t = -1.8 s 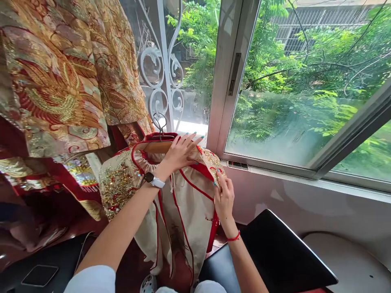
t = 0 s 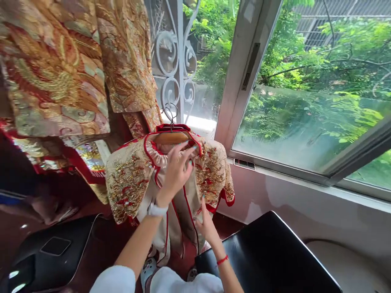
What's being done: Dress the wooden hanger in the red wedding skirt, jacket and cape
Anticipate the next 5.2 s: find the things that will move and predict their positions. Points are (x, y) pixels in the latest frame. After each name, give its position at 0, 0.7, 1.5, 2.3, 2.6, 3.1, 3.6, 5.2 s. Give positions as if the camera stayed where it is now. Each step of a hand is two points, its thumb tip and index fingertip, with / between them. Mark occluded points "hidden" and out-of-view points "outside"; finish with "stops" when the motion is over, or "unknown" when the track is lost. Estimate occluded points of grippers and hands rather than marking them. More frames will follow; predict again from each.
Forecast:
gold embroidered jacket with red trim: (168, 171) (181, 172) (168, 186) (168, 176) (166, 185) (170, 174) (167, 174) (171, 183)
left hand: (184, 164)/(189, 151) (131, 197)/(125, 182) (168, 197)/(157, 182) (142, 184)/(142, 168) (150, 191)/(152, 174) (108, 199)/(100, 191) (82, 180)/(86, 181) (173, 233)/(174, 224)

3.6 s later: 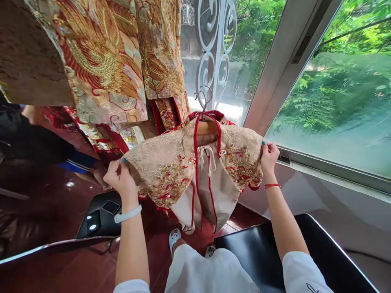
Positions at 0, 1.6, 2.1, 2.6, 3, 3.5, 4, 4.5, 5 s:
left hand: (130, 161)/(133, 162) (200, 216)/(201, 208) (196, 199)/(197, 191) (164, 193)/(165, 188) (143, 136)/(145, 141) (145, 168)/(137, 160) (164, 202)/(164, 199) (203, 223)/(206, 218) (205, 215)/(207, 214)
right hand: (261, 144)/(260, 151) (217, 208)/(215, 208) (210, 203)/(209, 205) (245, 172)/(242, 167) (251, 133)/(247, 136) (256, 151)/(253, 152) (242, 194)/(241, 193) (216, 212)/(215, 214) (219, 205)/(218, 206)

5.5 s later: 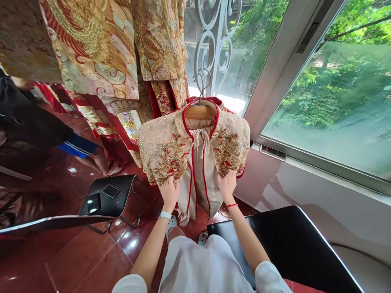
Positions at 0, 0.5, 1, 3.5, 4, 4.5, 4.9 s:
gold embroidered jacket with red trim: (195, 148) (196, 155) (196, 149) (198, 155) stops
left hand: (176, 182)/(176, 181) (199, 186)/(200, 180) (195, 180)/(195, 175) (198, 204)/(198, 202) (194, 204)/(193, 207) stops
right hand: (221, 175)/(226, 172) (204, 189)/(201, 192) (205, 177)/(205, 175) (210, 200)/(211, 198) (203, 207)/(205, 203) (199, 208)/(200, 203) (199, 205)/(201, 203)

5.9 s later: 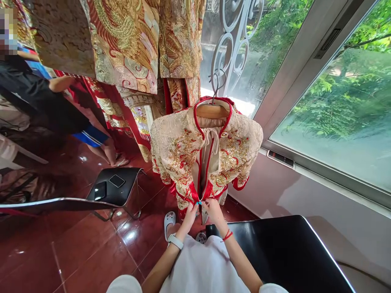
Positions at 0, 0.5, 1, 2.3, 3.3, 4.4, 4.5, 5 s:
left hand: (199, 203)/(197, 204) (199, 203)/(197, 205) (199, 201)/(196, 204) (198, 202)/(194, 204) (190, 197)/(191, 198) (198, 183)/(201, 182) (199, 185)/(202, 185) (180, 201)/(178, 205)
right hand: (198, 201)/(203, 209) (199, 201)/(203, 208) (198, 198)/(202, 204) (200, 191)/(203, 199) (201, 193)/(203, 201) (200, 194)/(203, 201) (200, 193)/(203, 201) (227, 182)/(227, 184)

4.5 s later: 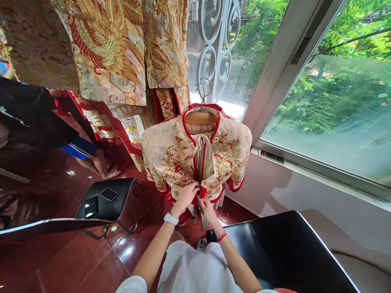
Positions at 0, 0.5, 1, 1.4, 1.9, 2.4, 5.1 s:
left hand: (195, 190)/(198, 190) (178, 209)/(175, 213) (183, 143)/(172, 127) (149, 137)/(148, 133) (143, 136)/(148, 134) (136, 139)/(137, 152) (194, 205)/(193, 202)
right hand: (197, 199)/(201, 206) (223, 185)/(223, 187) (198, 139)/(191, 135) (185, 135)/(182, 133) (184, 121)/(176, 121) (176, 118)/(174, 118) (201, 197)/(200, 197)

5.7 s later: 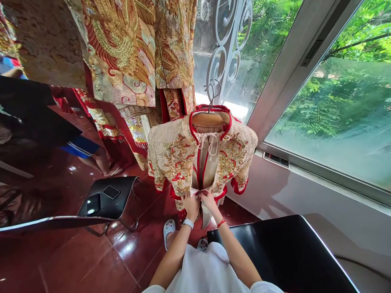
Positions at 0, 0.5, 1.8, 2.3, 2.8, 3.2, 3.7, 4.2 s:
left hand: (196, 198)/(198, 195) (199, 196)/(202, 198) (200, 182)/(202, 184) (202, 182)/(204, 185) (203, 182)/(205, 186) (200, 177)/(207, 171) (217, 157)/(216, 158) (232, 152)/(236, 135)
right hand: (200, 195)/(202, 199) (204, 186)/(207, 192) (204, 179)/(203, 185) (208, 166)/(209, 174) (209, 163)/(209, 173) (208, 167)/(209, 177) (210, 170)/(209, 179) (208, 172)/(208, 178)

